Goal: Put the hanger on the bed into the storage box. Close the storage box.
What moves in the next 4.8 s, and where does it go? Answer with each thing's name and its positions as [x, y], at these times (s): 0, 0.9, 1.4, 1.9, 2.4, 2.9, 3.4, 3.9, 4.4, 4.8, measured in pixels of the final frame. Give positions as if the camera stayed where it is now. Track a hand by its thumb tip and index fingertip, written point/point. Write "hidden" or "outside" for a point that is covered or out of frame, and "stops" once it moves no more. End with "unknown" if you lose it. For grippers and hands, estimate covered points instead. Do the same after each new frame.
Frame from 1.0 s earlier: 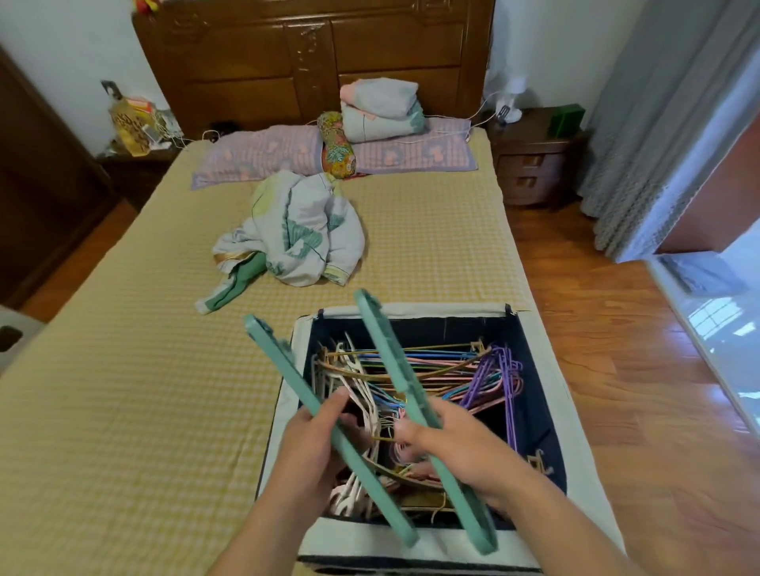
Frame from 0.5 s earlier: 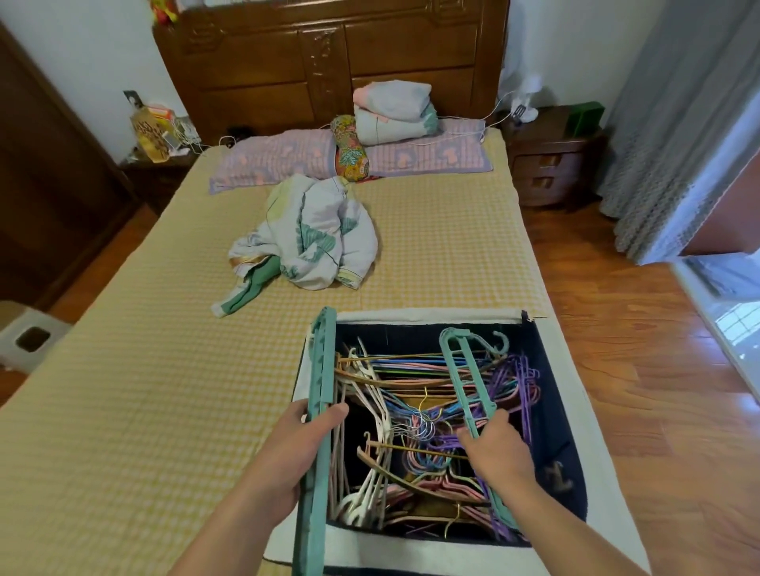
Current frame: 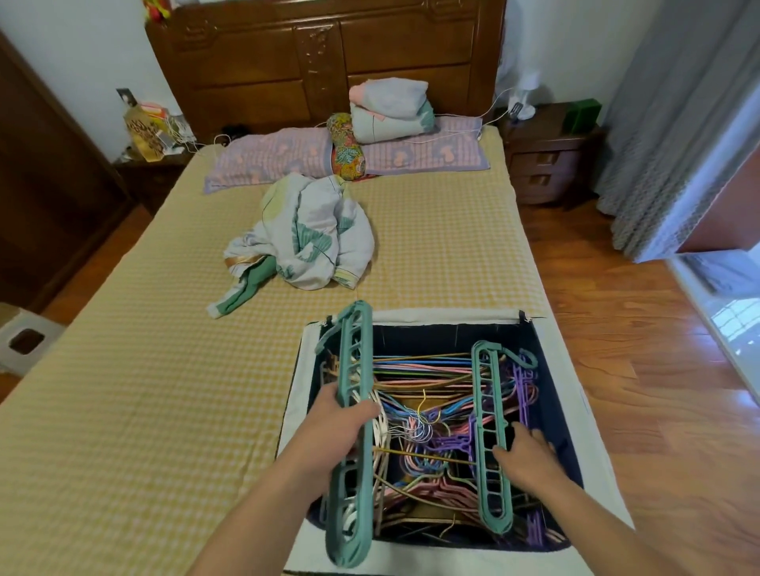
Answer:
teal multi-slot plastic hanger: [353, 433] [364, 430] [369, 425] [369, 425] [369, 425] hidden hidden hidden hidden hidden
white fabric storage box with navy-trimmed zip lid: [437, 437] [437, 437] [439, 429] [440, 420] [436, 434] [437, 424] [431, 437] [425, 439] [423, 445] [431, 443]
left hand: [379, 400]/[364, 386] [370, 432]/[341, 409] [299, 430]/[297, 410] [307, 403]/[316, 395] [279, 397]/[315, 415] [328, 465]/[337, 456] [310, 468]/[315, 474] [309, 479]/[310, 497] stops
right hand: [494, 445]/[513, 425] [474, 433]/[472, 419] [507, 280]/[519, 289] [495, 346]/[493, 338] [548, 421]/[529, 418] [557, 318]/[535, 314] [589, 540]/[602, 560] [462, 527]/[487, 525] [574, 566]/[567, 574] [411, 543]/[431, 566]

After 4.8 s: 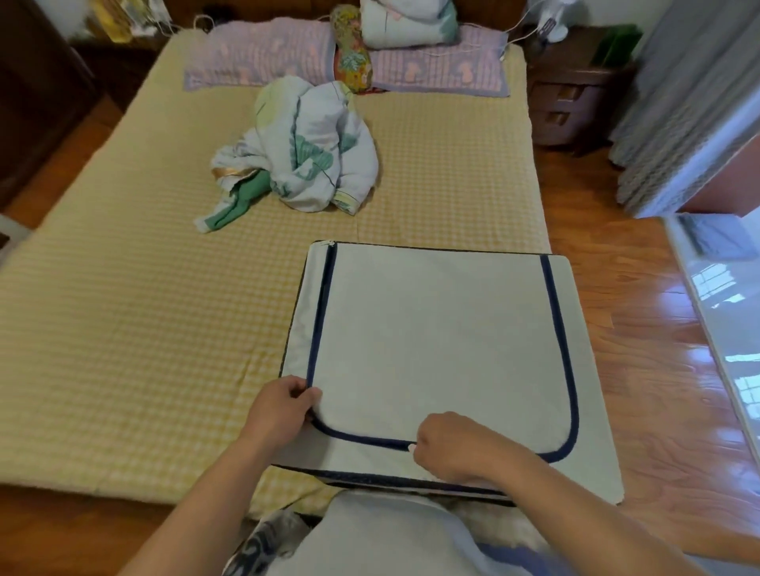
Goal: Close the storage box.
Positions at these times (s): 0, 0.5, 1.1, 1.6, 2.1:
white fabric storage box with navy-trimmed zip lid: [442, 360] [430, 356] [416, 351] [417, 352] [413, 358]
left hand: [317, 388]/[319, 401] [291, 335]/[285, 351] [292, 341]/[288, 354] stops
right hand: [416, 447]/[434, 466] [340, 251]/[333, 241] [329, 234]/[331, 238] [315, 310]/[319, 318] [431, 455]/[426, 464]

